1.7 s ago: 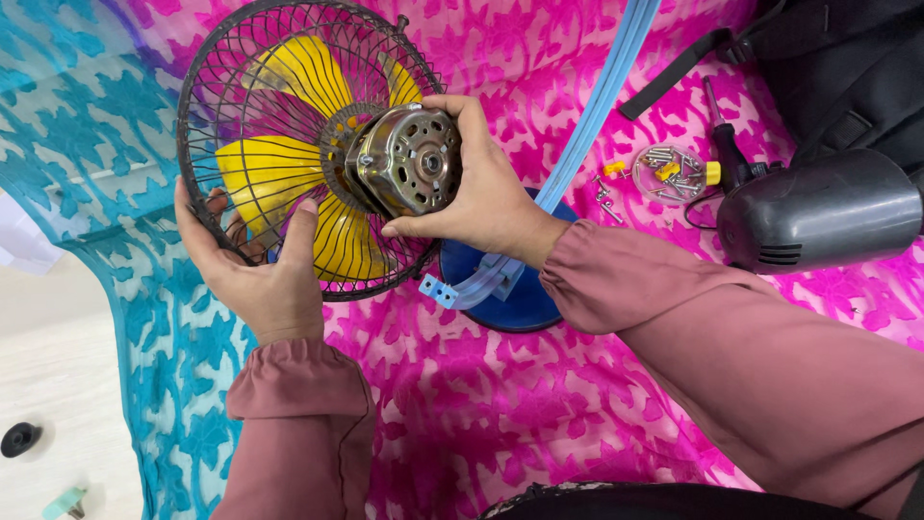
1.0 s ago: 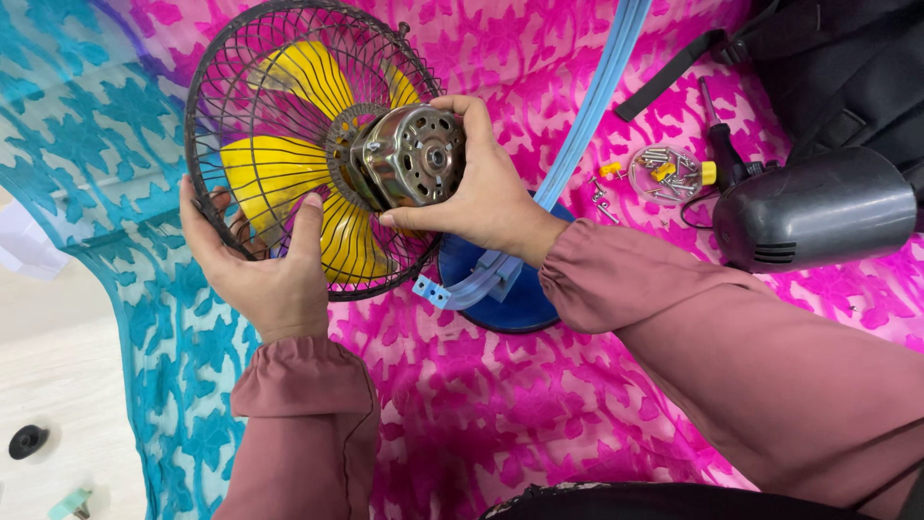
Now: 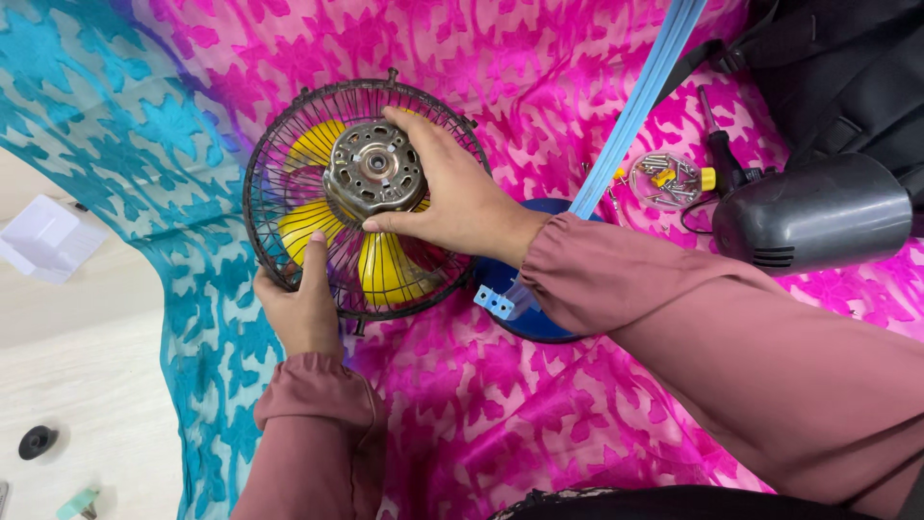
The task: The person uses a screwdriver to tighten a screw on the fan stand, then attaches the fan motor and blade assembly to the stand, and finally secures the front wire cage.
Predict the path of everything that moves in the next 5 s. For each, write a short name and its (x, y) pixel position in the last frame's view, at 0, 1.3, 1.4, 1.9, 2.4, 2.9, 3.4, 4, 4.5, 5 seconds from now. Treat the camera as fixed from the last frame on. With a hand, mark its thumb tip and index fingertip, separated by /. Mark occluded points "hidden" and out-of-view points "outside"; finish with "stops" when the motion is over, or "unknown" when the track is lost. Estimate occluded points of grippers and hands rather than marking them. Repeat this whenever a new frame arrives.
black plastic motor cover: (810, 214) (810, 214) (810, 214) (810, 214) (810, 214) (810, 214) (798, 203) (745, 133) (576, 154) (430, 172)
left hand: (314, 241)/(286, 247) (229, 223)/(200, 222) (314, 195)/(241, 172) (417, 204)/(318, 151) (413, 200)/(314, 151) (416, 208)/(303, 158) (406, 198)/(314, 161) (397, 204)/(312, 165) (400, 170)/(397, 159) (396, 191)/(360, 118)
right hand: (370, 228)/(392, 103) (371, 241)/(397, 122) (376, 240)/(401, 124) (477, 168)/(478, 123) (756, 126)/(756, 126) (618, 178)/(636, 152) (707, 217)/(847, 123) (754, 78)/(719, 99) (620, 91)/(564, 98) (485, 163)/(481, 134)

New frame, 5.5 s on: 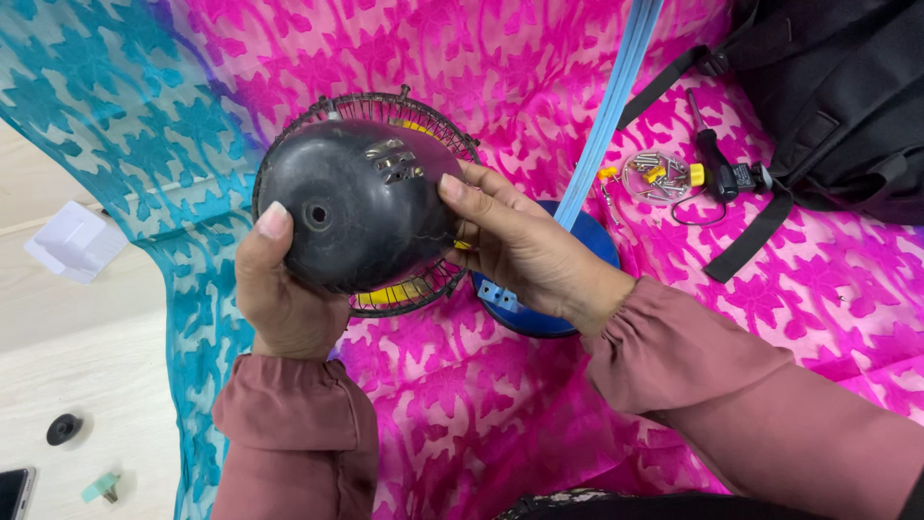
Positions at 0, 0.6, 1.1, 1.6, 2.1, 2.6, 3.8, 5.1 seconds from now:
black plastic motor cover: (361, 202) (322, 186) (296, 182) (297, 179) (287, 182) (272, 163) (391, 169) (196, 283)
left hand: (273, 211)/(329, 158) (212, 217)/(256, 156) (181, 220)/(208, 167) (187, 219)/(211, 166) (182, 220)/(204, 167) (178, 203)/(194, 128) (437, 240)/(270, 166) (161, 248)/(126, 292)
right hand: (452, 181)/(438, 174) (629, 180)/(634, 178) (658, 202)/(692, 180) (645, 216)/(656, 190) (644, 209)/(657, 183) (624, 201)/(635, 162) (450, 195)/(421, 153) (556, 231)/(538, 230)

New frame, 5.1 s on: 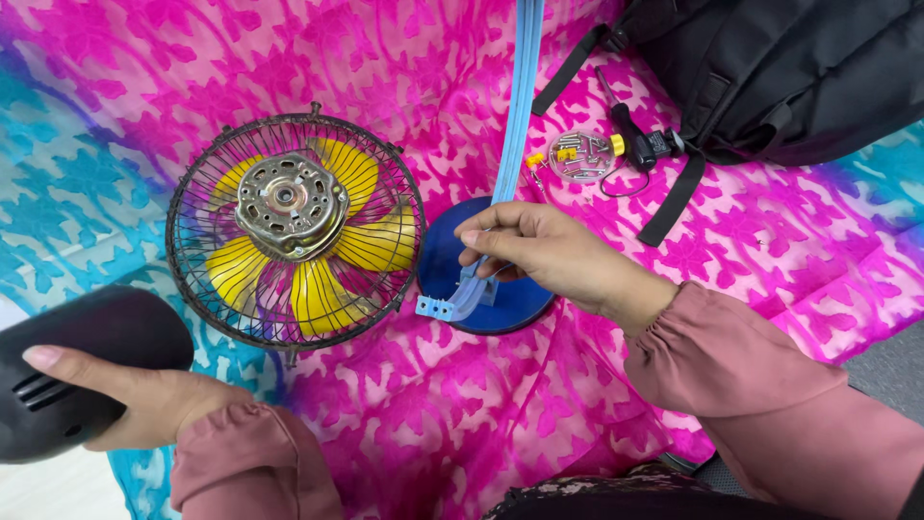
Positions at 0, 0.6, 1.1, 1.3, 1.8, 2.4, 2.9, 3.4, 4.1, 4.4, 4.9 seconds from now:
caged fan with yellow blades and metal motor: (294, 227) (294, 227) (278, 228) (274, 228) (274, 235) (254, 201) (238, 134) (272, 141) (273, 162) (268, 172) (296, 184)
black plastic motor cover: (90, 370) (140, 359) (119, 371) stops
left hand: (42, 338)/(17, 390) (173, 330)/(97, 416) (227, 257)/(137, 278) (219, 267)/(135, 307) (197, 281)/(216, 298) (211, 289)/(198, 267) (178, 240)/(162, 196) (209, 240)/(198, 205) (215, 255)/(188, 224) (228, 264)/(174, 235) (260, 278)/(184, 238)
right hand: (479, 237)/(464, 238) (599, 191)/(592, 196) (580, 186)/(574, 188) (550, 187)/(543, 183) (366, 250)/(384, 182) (377, 220)/(432, 120) (401, 170)/(438, 52) (421, 168)/(462, 62) (413, 187)/(444, 92) (416, 202)/(432, 113) (423, 226)/(438, 153)

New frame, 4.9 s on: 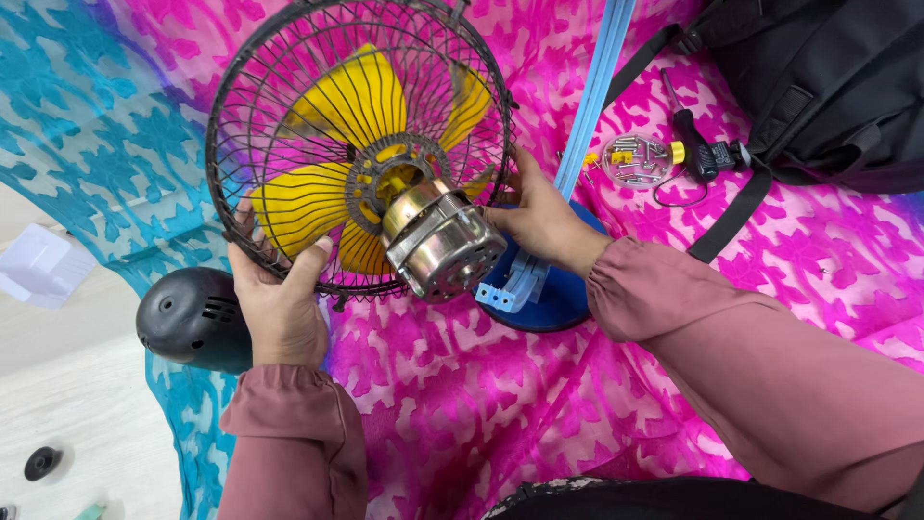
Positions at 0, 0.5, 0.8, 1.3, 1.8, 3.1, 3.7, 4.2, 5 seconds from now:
caged fan with yellow blades and metal motor: (370, 156) (391, 159) (398, 153) (404, 158) (401, 162) (395, 175) (400, 179) (391, 189) (397, 203)
left hand: (321, 244)/(257, 197) (350, 232)/(277, 171) (358, 233)/(290, 167) (367, 168)/(235, 94) (406, 148)/(351, 6) (403, 168)/(362, 27) (410, 170)/(368, 37) (401, 162)/(335, 74) (386, 167)/(313, 97)
right hand: (479, 213)/(502, 141) (496, 183)/(522, 112) (449, 62)/outside (440, 72)/outside (444, 154)/outside (416, 49)/(401, 19) (432, 70)/outside (466, 175)/(491, 48) (449, 178)/(453, 25)

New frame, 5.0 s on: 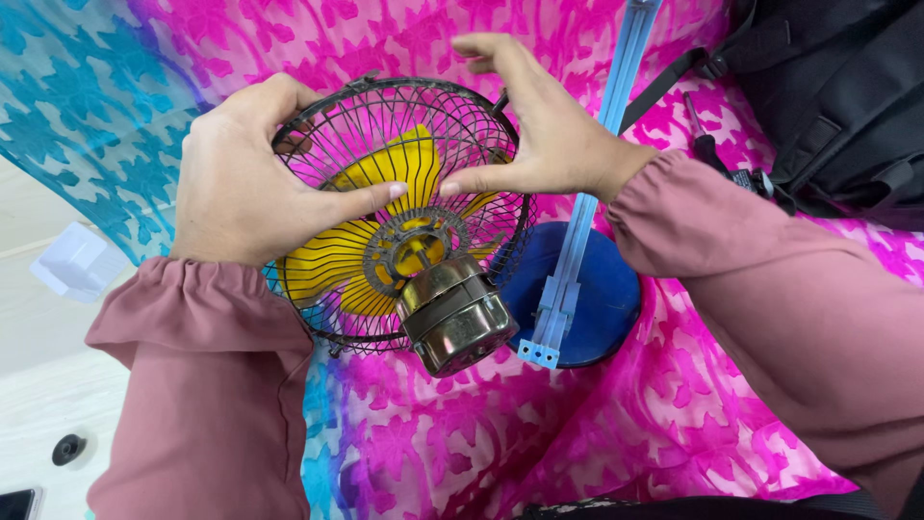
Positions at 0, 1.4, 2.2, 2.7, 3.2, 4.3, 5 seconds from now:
caged fan with yellow blades and metal motor: (401, 220) (400, 223) (402, 220) (398, 226) (396, 231) (416, 240) (379, 217)
left hand: (391, 185)/(323, 119) (387, 184)/(318, 123) (390, 183)/(320, 115) (389, 192)/(320, 118) (386, 203)/(292, 141) (412, 234)/(330, 153) (406, 210)/(345, 87)
right hand: (453, 196)/(459, 50) (397, 184)/(364, 74) (395, 183)/(363, 72) (386, 192)/(365, 79) (423, 155)/(450, 18) (431, 254)/(364, 78) (444, 229)/(376, 84)

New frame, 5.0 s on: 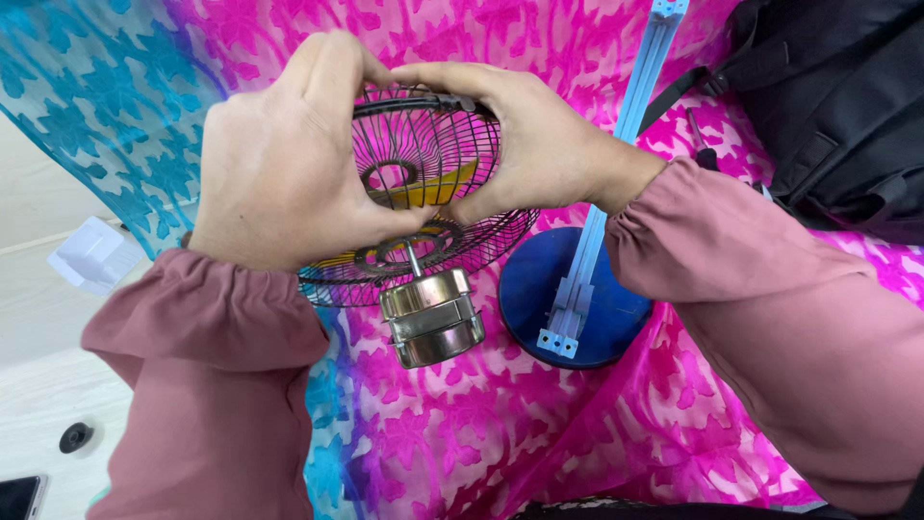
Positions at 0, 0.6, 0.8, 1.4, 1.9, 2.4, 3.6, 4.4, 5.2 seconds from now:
caged fan with yellow blades and metal motor: (397, 207) (404, 205) (418, 215) (425, 204) (423, 206) (423, 206) (414, 210) stops
left hand: (423, 201)/(373, 78) (352, 240)/(258, 92) (350, 224)/(239, 90) (287, 175)/(265, 119) (279, 168)/(275, 142) (281, 167)/(266, 133) (273, 175)/(263, 135) (227, 162)/(248, 150) (264, 181)/(263, 173)
right hand: (458, 221)/(400, 77) (484, 220)/(471, 88) (491, 230)/(482, 107) (504, 217)/(499, 98) (496, 219)/(503, 107) (499, 217)/(500, 104) (486, 218)/(482, 100) (485, 214)/(477, 98) (433, 115)/(410, 87)

